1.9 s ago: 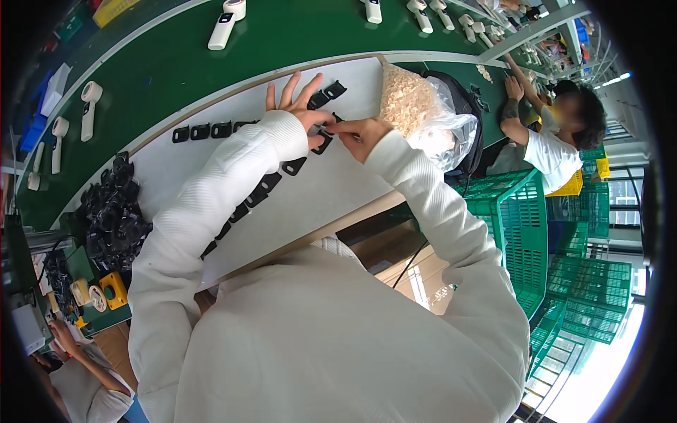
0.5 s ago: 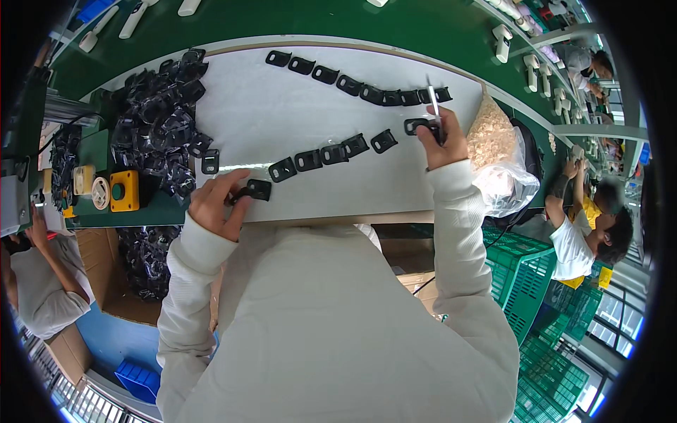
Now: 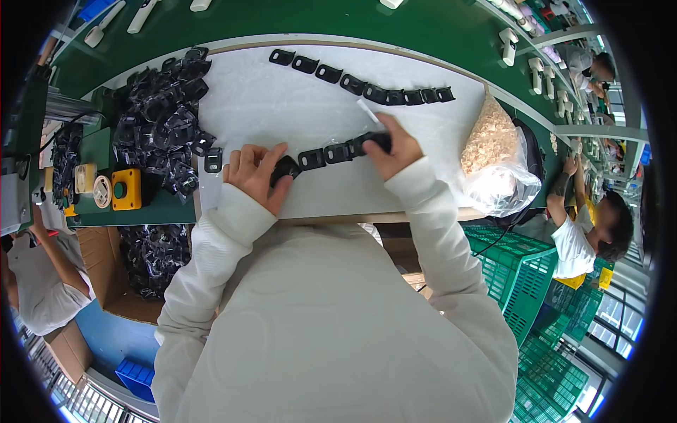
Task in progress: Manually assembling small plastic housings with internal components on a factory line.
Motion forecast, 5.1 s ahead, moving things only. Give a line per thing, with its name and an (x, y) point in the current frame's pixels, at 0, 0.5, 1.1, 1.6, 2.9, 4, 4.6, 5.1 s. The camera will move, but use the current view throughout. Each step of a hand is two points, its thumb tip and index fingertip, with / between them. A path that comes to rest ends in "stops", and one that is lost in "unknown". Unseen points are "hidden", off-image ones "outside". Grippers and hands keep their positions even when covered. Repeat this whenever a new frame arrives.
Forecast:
thin silver hand tool: (369, 112) (363, 112) (352, 116) (304, 122) (422, 78) (320, 160) (346, 177) (361, 180)
black plastic cover: (281, 57) (281, 57) (281, 57) (281, 57) (261, 79) (293, 158) (271, 167) (263, 167)
black plastic cover: (305, 65) (305, 65) (305, 65) (305, 65) (305, 65) (305, 65) (315, 142) (302, 142)
black plastic cover: (329, 74) (329, 74) (329, 74) (329, 74) (329, 74) (329, 74) (329, 74) (337, 130)
black plastic cover: (444, 94) (444, 94) (444, 94) (444, 94) (429, 91) (452, 98) stops
black plastic cover: (287, 168) (307, 160) (302, 155) (274, 168) hidden hidden hidden hidden
black plastic cover: (311, 160) (317, 157) (313, 154) (282, 168) hidden hidden hidden hidden
black plastic cover: (358, 147) (368, 140) (361, 139) (308, 137) hidden hidden hidden hidden
black plastic cover: (377, 143) (376, 139) (370, 136) (326, 133) hidden hidden hidden hidden
black plastic cover: (382, 140) (382, 138) (374, 135) (332, 131) hidden hidden hidden hidden
left hand: (277, 180)/(283, 158) (296, 161)/(310, 135) (305, 161)/(324, 127) (283, 175)/(293, 155) (242, 97)/(254, 72) (278, 140)/(298, 125) (276, 142)/(308, 131) (297, 130)/(331, 121)
right hand: (373, 147)/(377, 129) (371, 143)/(377, 128) (366, 146)/(365, 133) (324, 148)/(320, 133) (436, 94)/(444, 88) (339, 176)/(326, 158) (372, 193)/(355, 178) (388, 175)/(373, 160)

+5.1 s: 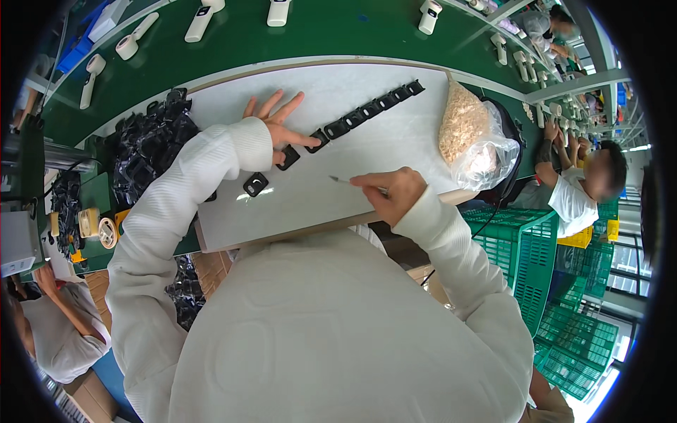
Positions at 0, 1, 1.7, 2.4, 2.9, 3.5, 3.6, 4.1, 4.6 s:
thin silver hand tool: (345, 181) (381, 137) (389, 121) (420, 109) (451, 90) (422, 82) (411, 86) (368, 97) (358, 99)
black plastic cover: (287, 158) (279, 165) (279, 165) (279, 165) hidden hidden hidden (249, 186) hidden
black plastic cover: (315, 141) (295, 152) (295, 152) (295, 152) (295, 152) (295, 152) (295, 152) (295, 152) (282, 162)
black plastic cover: (336, 129) (318, 140) (301, 147) stops
black plastic cover: (354, 118) (349, 126) (324, 136) stops
black plastic cover: (370, 109) (370, 109) (365, 124) (332, 126) stops
black plastic cover: (401, 93) (401, 93) (401, 93) (401, 93) (399, 105) (405, 109) (409, 103) hidden hidden
black plastic cover: (415, 88) (415, 88) (415, 88) (415, 88) (415, 88) (421, 104) (417, 103) (371, 118) (356, 119)
left hand: (280, 149)/(309, 135) (315, 125)/(348, 112) (352, 118)/(380, 106) (381, 101)/(396, 89) (384, 104)/(403, 95) (385, 107)/(388, 98) (388, 105)/(392, 96) (238, 192)/(238, 169) (273, 173)/(277, 146)
right hand: (369, 171)/(353, 161) (399, 148)/(384, 138) (415, 135)/(403, 125) (435, 124)/(423, 114) (455, 114)/(450, 100) (420, 99)/(428, 88) (416, 103)/(422, 92) (372, 115)/(377, 99) (362, 117)/(362, 99)

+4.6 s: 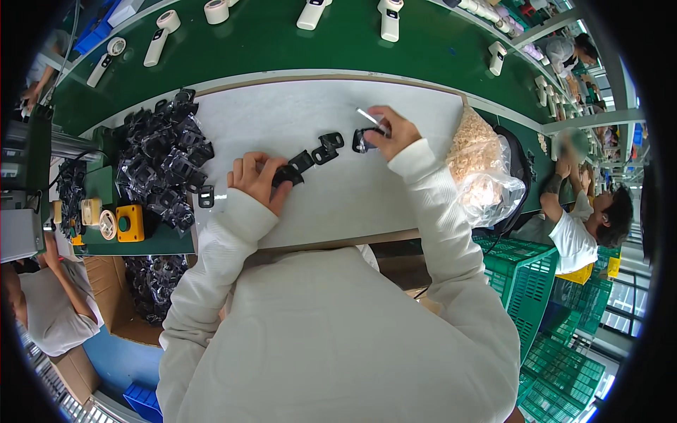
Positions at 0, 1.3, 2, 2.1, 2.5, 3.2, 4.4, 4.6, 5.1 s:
thin silver hand tool: (370, 118) (324, 45) (461, 38) (469, 59) (565, 270) (488, 315) hidden hidden hidden
left hand: (276, 184)/(283, 159) (261, 152)/(259, 119) (344, 167)/(360, 159) (340, 171)/(355, 162) (347, 181)/(363, 174) unknown
right hand: (372, 138)/(375, 119) (319, 74)/(324, 48) (449, 58)/(458, 32) (450, 82)/(471, 51) (575, 287)/(574, 280) (490, 312)/(488, 310) (495, 262)/(496, 258) (443, 184)/(441, 178) (482, 211)/(478, 215)

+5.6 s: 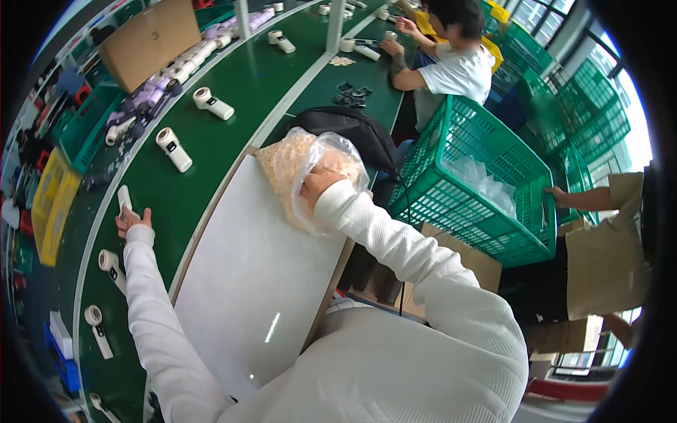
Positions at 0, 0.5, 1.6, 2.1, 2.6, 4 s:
white handheld fan: (126, 206) (136, 211) (207, 320) (207, 320) hidden (208, 318)
black plastic cover: hidden hidden (156, 372) hidden hidden (206, 323)
left hand: (146, 205)/(127, 196) (139, 241)/(130, 226) (171, 354)/(162, 343) (142, 361)/(139, 355) (196, 318)/(190, 308) (210, 322)/(203, 313)
right hand: (316, 190)/(314, 184) (334, 186)/(335, 178) (222, 327)/(220, 329) (216, 325)/(211, 326) (211, 306)/(209, 306) (217, 316)/(215, 309)

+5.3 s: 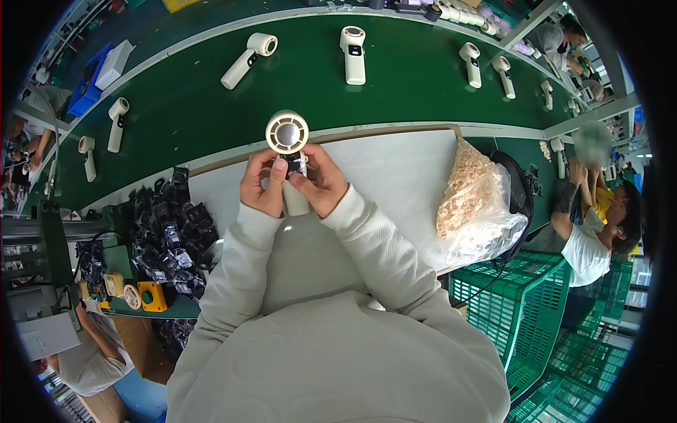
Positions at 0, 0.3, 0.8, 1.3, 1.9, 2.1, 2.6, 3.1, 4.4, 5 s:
white handheld fan: (291, 161) (308, 150) (302, 154) (303, 155) (300, 157) (292, 156) (295, 165) stops
black plastic cover: (291, 164) (309, 151) (302, 158) (304, 160) (302, 162) (296, 163) (298, 167) stops
left hand: (282, 167)/(280, 154) (287, 169)/(284, 151) (295, 174)/(288, 154) unknown
right hand: (294, 179)/(293, 151) (308, 168)/(310, 137) (307, 175)/(306, 142) (308, 176)/(307, 144) (307, 176)/(306, 147) (303, 178)/(302, 149) (302, 183)/(300, 157) stops

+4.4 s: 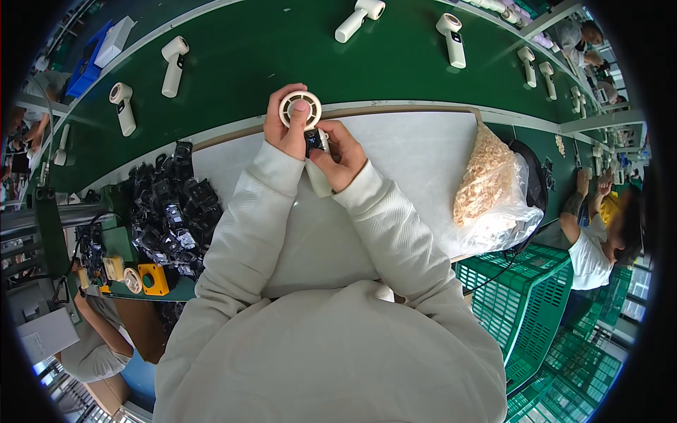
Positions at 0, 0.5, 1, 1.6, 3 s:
white handheld fan: (310, 141) (313, 141) (316, 140) (321, 133) (319, 95)
black plastic cover: (313, 141) (315, 141) (319, 140) (321, 134) (319, 96)
right hand: (317, 157)/(313, 133) (320, 156)/(317, 130) (326, 155)/(321, 128) (326, 146)/(324, 118) (322, 110)/(323, 85)

